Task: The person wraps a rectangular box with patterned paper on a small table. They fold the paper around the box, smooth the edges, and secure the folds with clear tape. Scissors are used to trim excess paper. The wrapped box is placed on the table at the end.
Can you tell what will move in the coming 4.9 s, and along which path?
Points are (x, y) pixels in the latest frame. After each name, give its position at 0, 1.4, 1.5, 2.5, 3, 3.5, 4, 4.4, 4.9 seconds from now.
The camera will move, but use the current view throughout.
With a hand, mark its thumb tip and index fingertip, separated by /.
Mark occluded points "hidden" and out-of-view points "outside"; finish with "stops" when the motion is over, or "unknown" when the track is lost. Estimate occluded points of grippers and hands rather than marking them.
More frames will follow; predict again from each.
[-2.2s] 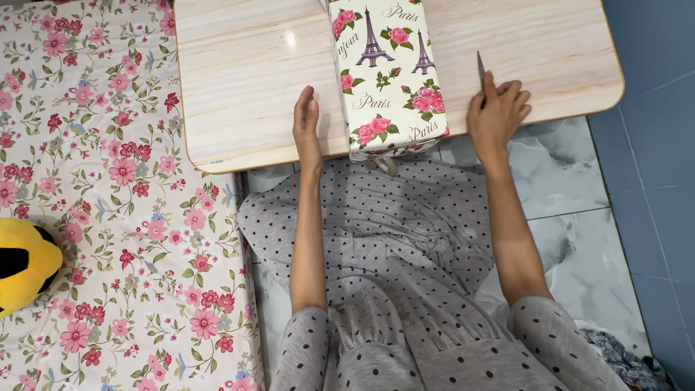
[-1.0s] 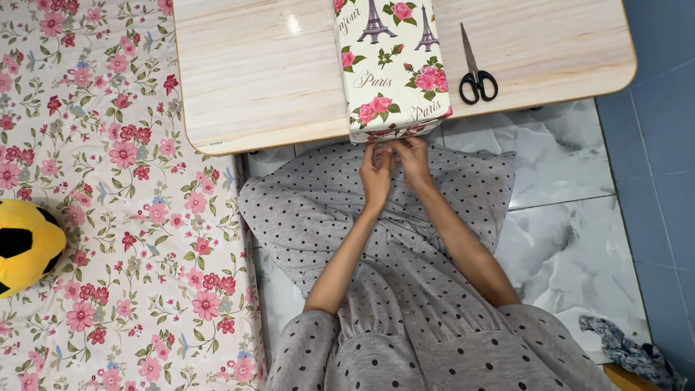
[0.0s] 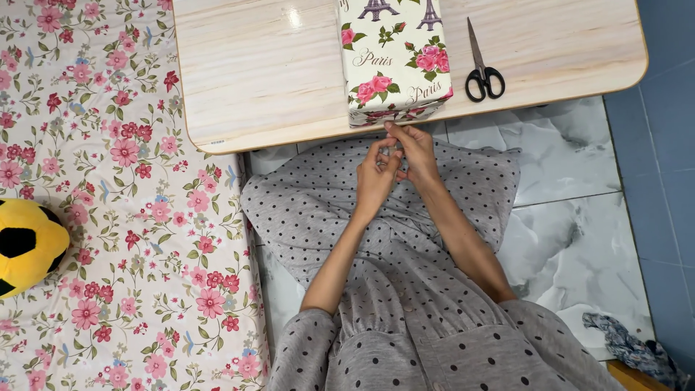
roll of clear tape: (391, 163) (400, 172) (399, 173) (406, 121) (408, 115) (469, 7) outside stops
left hand: (399, 156)/(397, 143) (413, 186)/(415, 152) (408, 184)/(413, 150) (413, 154)/(379, 109) (416, 149)/(386, 104) (403, 83)/(384, 30) (351, 81)/(322, 53) (346, 78)/(326, 47) (347, 80)/(328, 50)
right hand: (391, 126)/(395, 138) (443, 121)/(404, 139) (437, 121)/(404, 142) (421, 80)/(423, 73) (423, 81)/(434, 55) outside/(504, 0) outside (463, 46)/(481, 21) (454, 73)/(465, 50)

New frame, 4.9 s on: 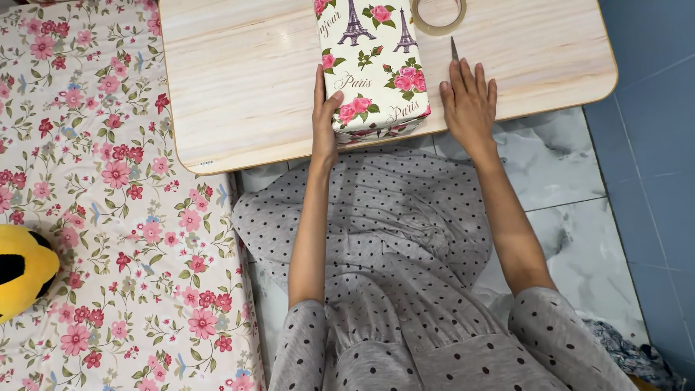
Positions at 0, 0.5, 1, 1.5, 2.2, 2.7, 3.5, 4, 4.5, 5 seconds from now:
black-handled scissors: (462, 83) (459, 84) (465, 82) (483, 75) stops
left hand: (340, 95)/(320, 65) (340, 97)/(321, 70) (339, 96)/(321, 70) (338, 96)/(320, 71) (286, 93)/(288, 67) (287, 94)/(289, 69) unknown
right hand: (444, 85)/(454, 63) (440, 82)/(449, 63) (447, 83)/(454, 63) (463, 75)/(474, 55) (442, 63)/(436, 44) (450, 61)/(436, 45) (451, 62)/(436, 49) stops

